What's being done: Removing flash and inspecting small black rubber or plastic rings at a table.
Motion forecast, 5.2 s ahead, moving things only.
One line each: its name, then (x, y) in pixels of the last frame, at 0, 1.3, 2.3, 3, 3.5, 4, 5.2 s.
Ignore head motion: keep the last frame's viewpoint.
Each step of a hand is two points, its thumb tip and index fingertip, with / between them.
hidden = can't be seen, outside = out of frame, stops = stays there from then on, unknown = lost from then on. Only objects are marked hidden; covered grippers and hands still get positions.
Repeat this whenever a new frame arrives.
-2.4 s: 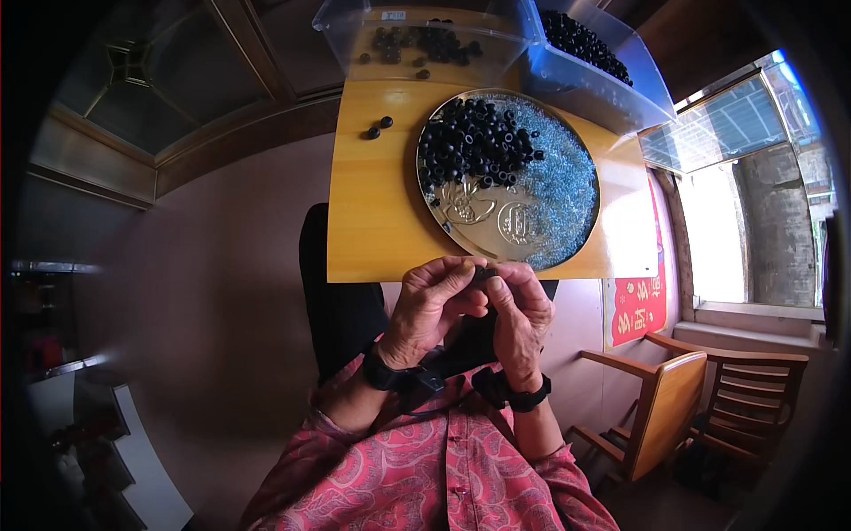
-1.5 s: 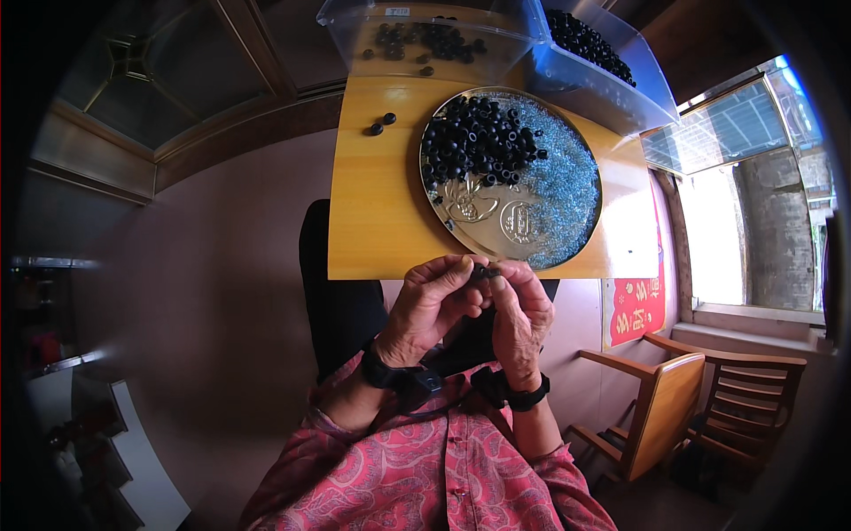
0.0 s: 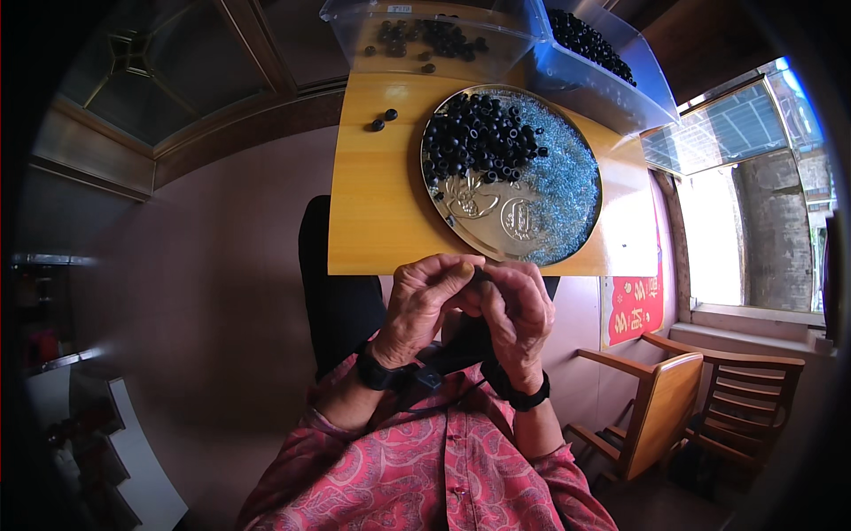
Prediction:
black plastic ring: (477, 275) (463, 270) (462, 271) (463, 250) (443, 43) hidden hidden
left hand: (464, 266)/(479, 261) (451, 262)/(471, 259) (444, 267)/(469, 254) (447, 243)/(468, 233) (431, 29)/(440, 37) (475, 147)/(469, 147) (465, 219)/(453, 220)
right hand: (489, 284)/(496, 270) (483, 284)/(486, 266) (416, 299)/(459, 241) (438, 278)/(463, 229) (475, 278)/(485, 254) (490, 278)/(495, 258) (539, 274)/(536, 262)

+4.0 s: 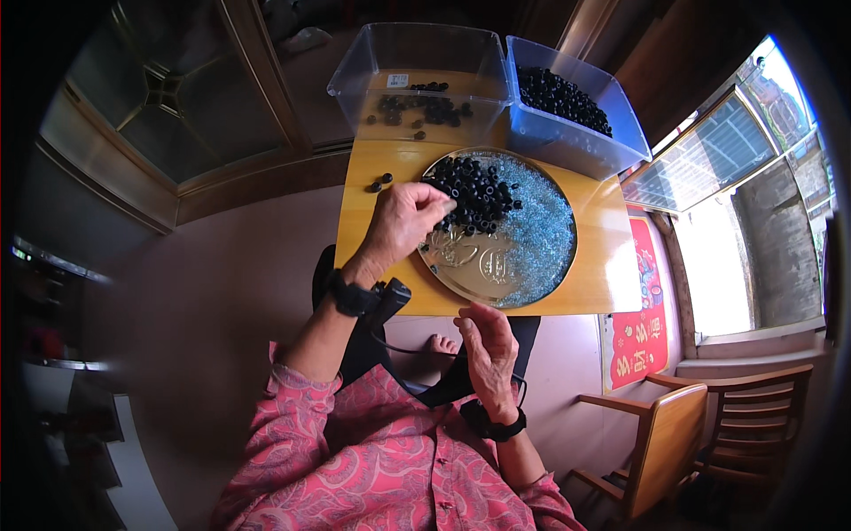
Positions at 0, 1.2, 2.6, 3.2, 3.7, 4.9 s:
left hand: (450, 207)/(446, 208) (446, 272)/(435, 273) (423, 252)/(422, 243) (441, 258)/(433, 254) (438, 268)/(439, 264) (429, 274)/(436, 270)
right hand: (467, 322)/(472, 305) (515, 318)/(511, 307) (452, 298)/(453, 268) (454, 304)/(447, 286) (463, 303)/(458, 288) (473, 303)/(474, 287)

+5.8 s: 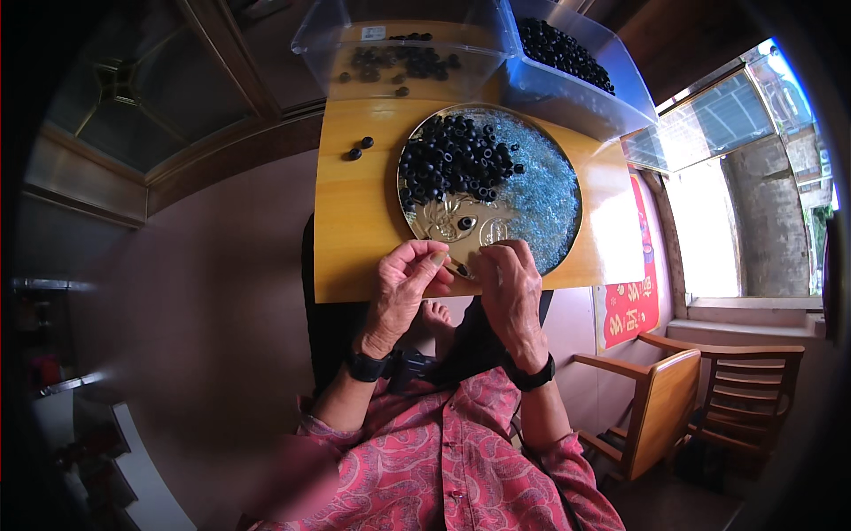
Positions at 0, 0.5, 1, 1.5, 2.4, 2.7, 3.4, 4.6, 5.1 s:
left hand: (441, 255)/(446, 249) (426, 245)/(439, 250) (432, 250)/(442, 253) (433, 250)/(444, 254) (435, 251)/(446, 254) (433, 252)/(437, 249) (429, 250)/(436, 245) (427, 248)/(433, 245) (439, 255)/(438, 249)
right hand: (485, 260)/(488, 256) (484, 249)/(485, 237) (504, 240)/(506, 221) (497, 241)/(501, 231) (472, 266)/(475, 257) (490, 255)/(495, 245) (473, 283)/(469, 268) (467, 253)/(471, 242) (450, 269)/(454, 259)

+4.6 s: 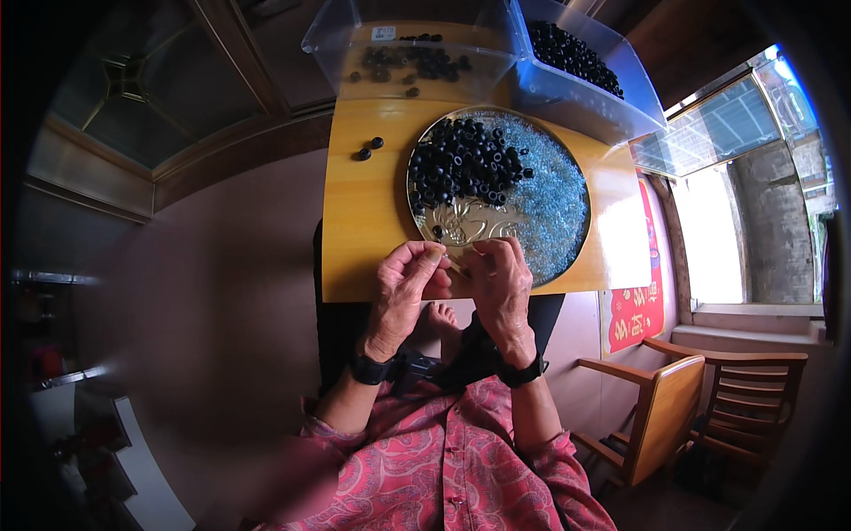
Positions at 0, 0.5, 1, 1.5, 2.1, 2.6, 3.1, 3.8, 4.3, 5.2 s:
black plastic ring: (437, 231) (437, 231) (430, 229) (437, 233) (449, 262) (453, 278) (445, 286) (427, 285) (420, 274) (428, 274)
small dark cylindrical insert: hidden hidden hidden (470, 273) (469, 273) (441, 251) (441, 251) (441, 251) hidden hidden
left hand: (436, 251)/(442, 249) (448, 259)/(447, 252) (441, 233)/(425, 223) (446, 236)/(428, 230) (431, 259)/(442, 246) (439, 276)/(450, 262) (439, 288)/(448, 272) (427, 291)/(438, 276) (416, 276)/(429, 261) (417, 275)/(429, 260)
right hand: (476, 257)/(479, 246) (458, 273)/(463, 263) (478, 276)/(486, 273) (483, 279)/(490, 276) (479, 285)/(486, 282) (468, 287)/(474, 280) (458, 294)/(465, 287) (450, 284)/(453, 285) (449, 268)/(449, 255) (463, 301)/(465, 266)

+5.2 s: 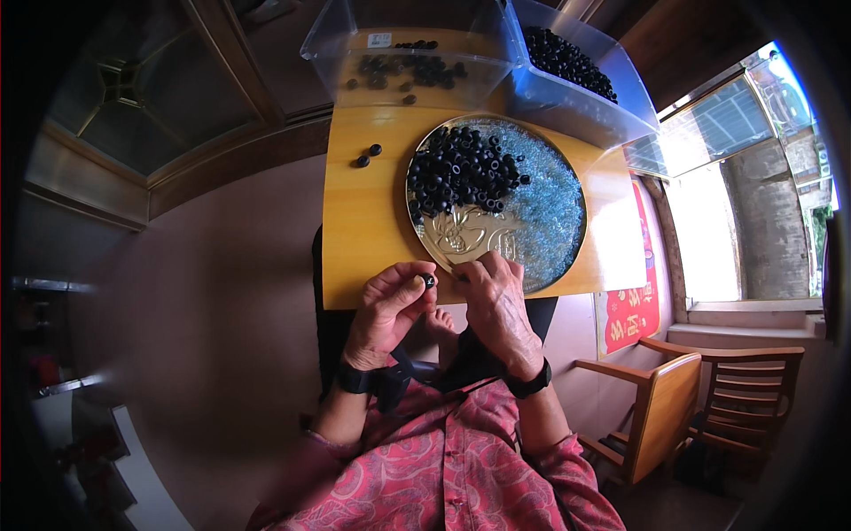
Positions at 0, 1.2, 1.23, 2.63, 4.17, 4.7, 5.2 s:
black plastic ring: (428, 281) (430, 283) (430, 282) (432, 282) (463, 288) stops
small dark cylindrical insert: hidden hidden hidden (467, 278) (484, 281) stops
left hand: (416, 282)/(428, 266) (418, 284)/(430, 269) (418, 283)/(430, 268) (421, 283)/(435, 268) (448, 287)/(466, 273) stops
right hand: (461, 306)/(462, 272) (485, 293)/(477, 282) (485, 292)/(478, 281) (479, 281)/(476, 271) (482, 291)/(484, 276) unknown

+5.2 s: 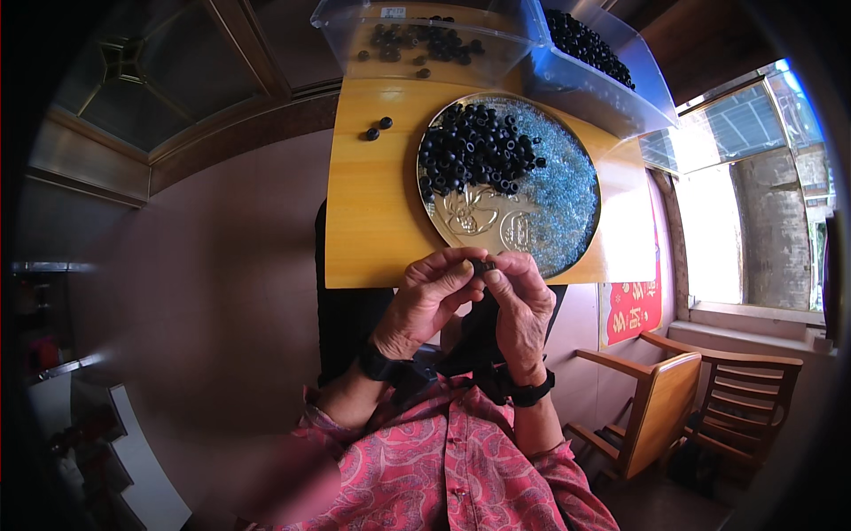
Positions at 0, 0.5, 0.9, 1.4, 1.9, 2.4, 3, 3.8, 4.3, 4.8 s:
black plastic ring: (479, 268) (481, 273) (481, 281) (481, 282) (480, 290) (468, 285) (453, 279) (450, 151) hidden hidden
small dark cylindrical insert: (488, 267) (491, 273) (491, 278) (491, 283) (503, 279) (516, 276) stops
left hand: (463, 266)/(478, 250) (466, 275)/(479, 256) (469, 283)/(481, 266) (475, 283)/(481, 268) (468, 287)/(479, 276) (477, 294)/(477, 280) (442, 275)/(461, 263) (435, 129)/(453, 142) outside/(437, 5) (485, 259)/(479, 255)
right hand: (487, 276)/(491, 261) (485, 283)/(493, 271) (487, 288)/(494, 278) (490, 291)/(497, 281) (491, 302)/(496, 286) (480, 308)/(488, 291) (487, 318)/(491, 299) outside outside (540, 301)/(532, 283)

